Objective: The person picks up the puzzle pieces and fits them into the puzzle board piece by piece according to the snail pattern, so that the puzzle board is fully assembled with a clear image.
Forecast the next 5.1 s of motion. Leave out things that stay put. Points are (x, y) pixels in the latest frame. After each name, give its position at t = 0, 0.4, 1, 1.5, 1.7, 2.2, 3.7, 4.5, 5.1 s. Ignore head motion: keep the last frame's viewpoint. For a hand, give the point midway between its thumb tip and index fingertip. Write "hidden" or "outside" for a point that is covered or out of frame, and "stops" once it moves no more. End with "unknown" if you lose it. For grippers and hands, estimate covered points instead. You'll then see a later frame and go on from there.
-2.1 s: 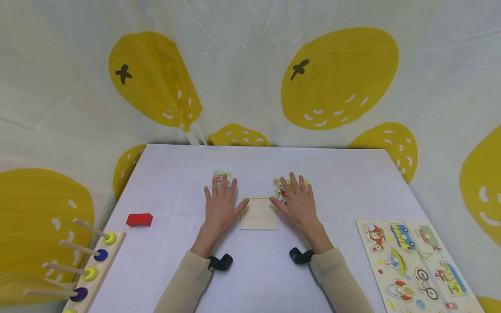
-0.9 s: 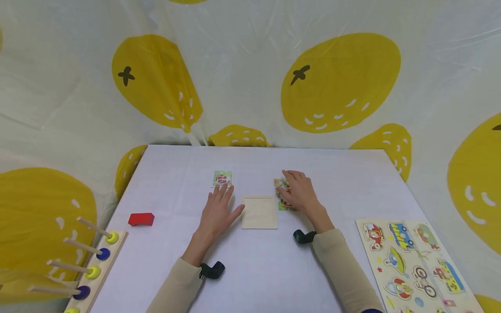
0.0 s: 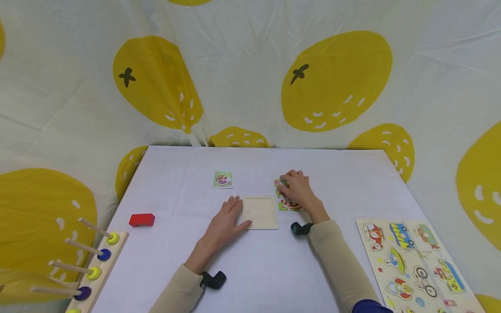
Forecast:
green corner puzzle piece with pink patch: (278, 183) (279, 183) (279, 183) (277, 181) (276, 183) (268, 189) (249, 203) stops
right hand: (284, 183) (283, 183) (283, 182) (282, 180) (282, 181) (275, 187) (257, 204) stops

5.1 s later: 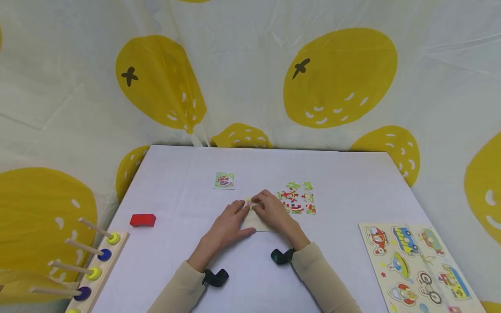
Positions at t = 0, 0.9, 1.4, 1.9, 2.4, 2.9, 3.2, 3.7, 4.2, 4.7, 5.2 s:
green edge puzzle piece: (294, 186) (294, 186) (294, 186) (294, 186) (293, 186) (293, 185) (292, 184) (286, 185) (278, 190) (269, 196) (260, 202)
right hand: (257, 205) (277, 189) (291, 184) (299, 184) (301, 185) (302, 184) (302, 181) (296, 183) (288, 188) (278, 194) (270, 199)

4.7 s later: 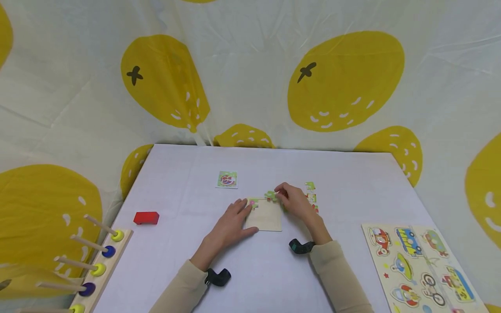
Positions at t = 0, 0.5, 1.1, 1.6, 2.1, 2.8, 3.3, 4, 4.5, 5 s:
green edge puzzle piece: (272, 196) (263, 201) stops
right hand: (281, 194) (273, 199) (270, 203) (268, 205) (268, 204) (284, 191) (296, 186) (310, 183) (315, 185) (316, 186)

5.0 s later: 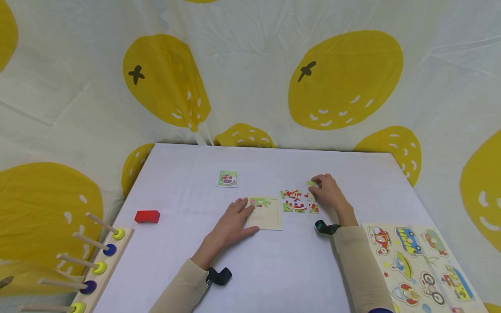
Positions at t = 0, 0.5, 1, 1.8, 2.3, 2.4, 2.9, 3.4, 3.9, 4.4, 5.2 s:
green and white corner puzzle piece: (312, 183) (313, 181) (315, 182) (306, 184) (295, 190) (292, 190) (278, 198) (273, 201) stops
right hand: (317, 185) (321, 181) (324, 180) (314, 181) (302, 188) (299, 189) (286, 195) (280, 200) (277, 204) (276, 204) (280, 200)

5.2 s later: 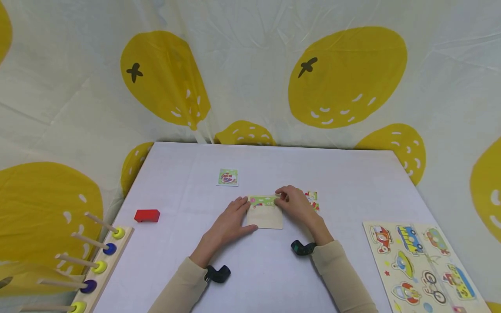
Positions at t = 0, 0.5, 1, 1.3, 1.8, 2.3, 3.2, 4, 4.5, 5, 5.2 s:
green and red edge puzzle piece: (286, 193) (286, 193) (286, 193) (286, 193) (286, 192) (282, 190) (263, 203) (255, 208) stops
right hand: (281, 199) (288, 193) (294, 191) (293, 192) (293, 191) (291, 190) (271, 201) (262, 207) stops

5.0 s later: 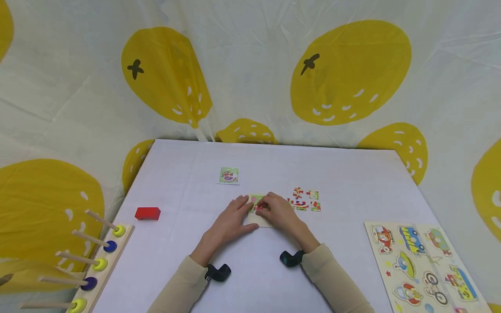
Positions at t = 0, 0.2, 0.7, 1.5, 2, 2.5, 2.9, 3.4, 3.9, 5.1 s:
red and white patterned puzzle piece: (298, 192) (298, 192) (298, 192) (298, 192) (298, 192) (299, 192) (300, 189) (296, 189) (284, 193) (265, 208)
right hand: (262, 210) (262, 210) (264, 206) (287, 190) (299, 188) (302, 192) (303, 190) (304, 184) (292, 188) (271, 203)

